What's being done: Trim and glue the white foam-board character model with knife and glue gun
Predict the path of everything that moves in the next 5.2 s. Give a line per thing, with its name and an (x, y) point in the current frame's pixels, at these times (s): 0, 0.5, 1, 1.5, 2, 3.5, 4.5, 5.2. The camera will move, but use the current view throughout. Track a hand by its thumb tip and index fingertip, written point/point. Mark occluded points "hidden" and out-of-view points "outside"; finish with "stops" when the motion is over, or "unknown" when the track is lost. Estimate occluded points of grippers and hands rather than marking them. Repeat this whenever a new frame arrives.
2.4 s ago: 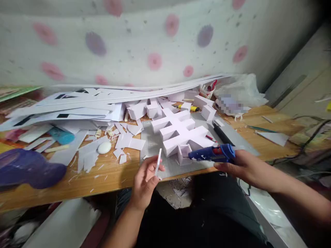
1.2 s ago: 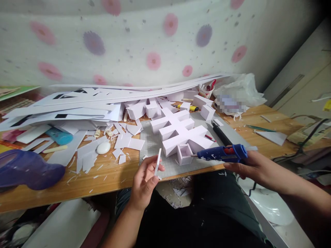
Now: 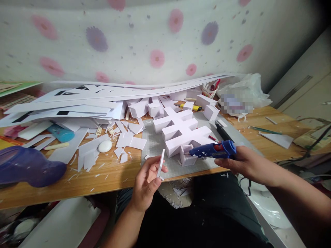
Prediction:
blue hot glue gun: (215, 150) (211, 145) (210, 144) (265, 135) (263, 139) (259, 145) stops
small white foam-board square: (161, 163) (161, 163) (161, 163) (158, 162) (153, 160) (193, 153) (189, 151) (190, 152)
left hand: (158, 179)/(160, 160) (157, 179)/(160, 160) (157, 179)/(160, 159) (157, 174)/(157, 159) (154, 170)/(152, 157) (179, 164)/(180, 153) (182, 160)/(188, 157) (180, 160)/(189, 158)
right hand: (214, 161)/(211, 163) (210, 156)/(207, 157) (209, 155)/(206, 155) (260, 144)/(248, 146) (264, 146)/(260, 136) (207, 160)/(202, 157) (203, 158)/(196, 156) (202, 159)/(197, 160)

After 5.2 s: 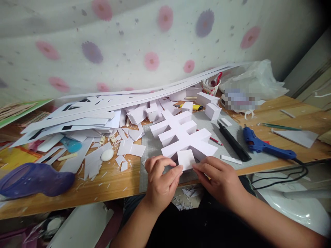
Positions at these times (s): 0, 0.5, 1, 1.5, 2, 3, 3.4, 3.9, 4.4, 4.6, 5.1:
black utility knife: (234, 143) (234, 143) (234, 143) (234, 143) (234, 143) (229, 137) (234, 133) (303, 173) (273, 154) (244, 157) (223, 150)
left hand: (176, 169)/(184, 168) (177, 169)/(182, 168) (182, 172)/(185, 163) (188, 171)/(190, 162) (192, 175)/(191, 160) (183, 176)/(187, 165) (180, 175)/(183, 162) (180, 177)/(184, 161) (182, 178)/(184, 161) (182, 177)/(184, 161) (188, 175)/(184, 162)
right hand: (198, 169)/(192, 170) (197, 170)/(192, 169) (226, 171)/(222, 167) (228, 174)/(224, 169) (232, 173)/(228, 167) (226, 145)/(227, 138) (233, 141)/(228, 127) (284, 191)/(276, 134) (267, 166)/(256, 144) (247, 163)/(231, 148) (221, 161)/(208, 152)

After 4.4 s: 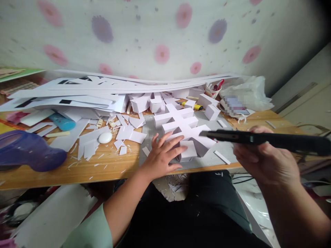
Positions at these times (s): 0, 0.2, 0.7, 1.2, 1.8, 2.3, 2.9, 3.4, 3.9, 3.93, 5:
black utility knife: (269, 141) (245, 143) (227, 138) (228, 139) (228, 141) (233, 142) (243, 140) (273, 137) (210, 149) (210, 148) (207, 151)
left hand: (180, 165)/(185, 149) (180, 165)/(185, 149) (188, 162)/(184, 150) (185, 157)/(184, 151) (185, 157)/(184, 151) (184, 157)/(184, 151) (185, 156)/(184, 151) (188, 158)/(185, 150) (186, 156)/(185, 151) (186, 156)/(185, 151) (187, 160)/(192, 150)
right hand: (265, 148)/(256, 133) (249, 147)/(235, 135) (224, 147)/(214, 139) (206, 153)/(199, 143) (208, 154)/(199, 147) (217, 157)/(205, 149) (228, 154)/(215, 147) (267, 144)/(257, 149) (198, 156)/(196, 157) (197, 156)/(196, 157) (193, 156)/(197, 158)

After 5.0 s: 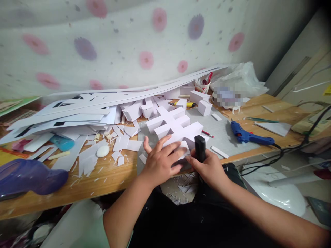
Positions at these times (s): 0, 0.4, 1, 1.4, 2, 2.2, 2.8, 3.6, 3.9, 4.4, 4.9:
black utility knife: (200, 149) (200, 153) (221, 163) (247, 130) (189, 150) (189, 151) (223, 144) (244, 136) (225, 152) (214, 164) (209, 176)
thin white foam-board offcut strip: (182, 158) (181, 160) (199, 175) hidden hidden hidden hidden hidden hidden hidden hidden
left hand: (182, 161)/(185, 151) (180, 161)/(185, 150) (180, 161)/(178, 150) (176, 158)/(175, 150) (175, 156)/(178, 151) (176, 156)/(178, 151) (178, 160)/(182, 148) (183, 156)/(189, 150) (183, 157)/(186, 148) (179, 158)/(185, 148) (180, 158)/(185, 147)
right hand: (187, 157)/(192, 158) (184, 162)/(190, 167) (206, 177)/(211, 178) (228, 129)/(234, 132) (193, 155)/(184, 146) (194, 156)/(184, 147) (203, 149)/(202, 148) (220, 146)/(226, 139) (202, 149)/(206, 140) (195, 157)/(193, 151) (195, 165)/(190, 162)

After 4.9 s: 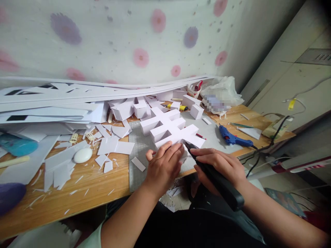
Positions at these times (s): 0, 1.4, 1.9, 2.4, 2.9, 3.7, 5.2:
black utility knife: (216, 176) (232, 208) (237, 189) (219, 171) (219, 173) (225, 196) (210, 202)
right hand: (199, 167)/(198, 163) (210, 190)/(209, 187) (209, 176)/(211, 168) (199, 164)/(198, 155) (199, 164)/(198, 158) (205, 180)/(200, 176) (200, 192)/(194, 182)

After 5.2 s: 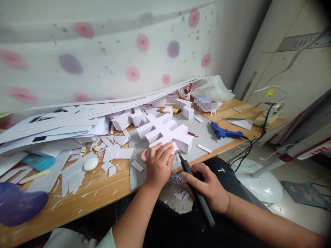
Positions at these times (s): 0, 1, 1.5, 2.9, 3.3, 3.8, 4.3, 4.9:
black utility knife: (197, 189) (192, 176) (187, 170) (188, 168) (187, 166) stops
right hand: (189, 183)/(182, 174) (187, 172)/(185, 177) (184, 171)/(180, 173) (186, 168)/(185, 176) (185, 166)/(187, 175) (187, 165)/(189, 175) (185, 164)/(185, 172) (186, 164)/(190, 174)

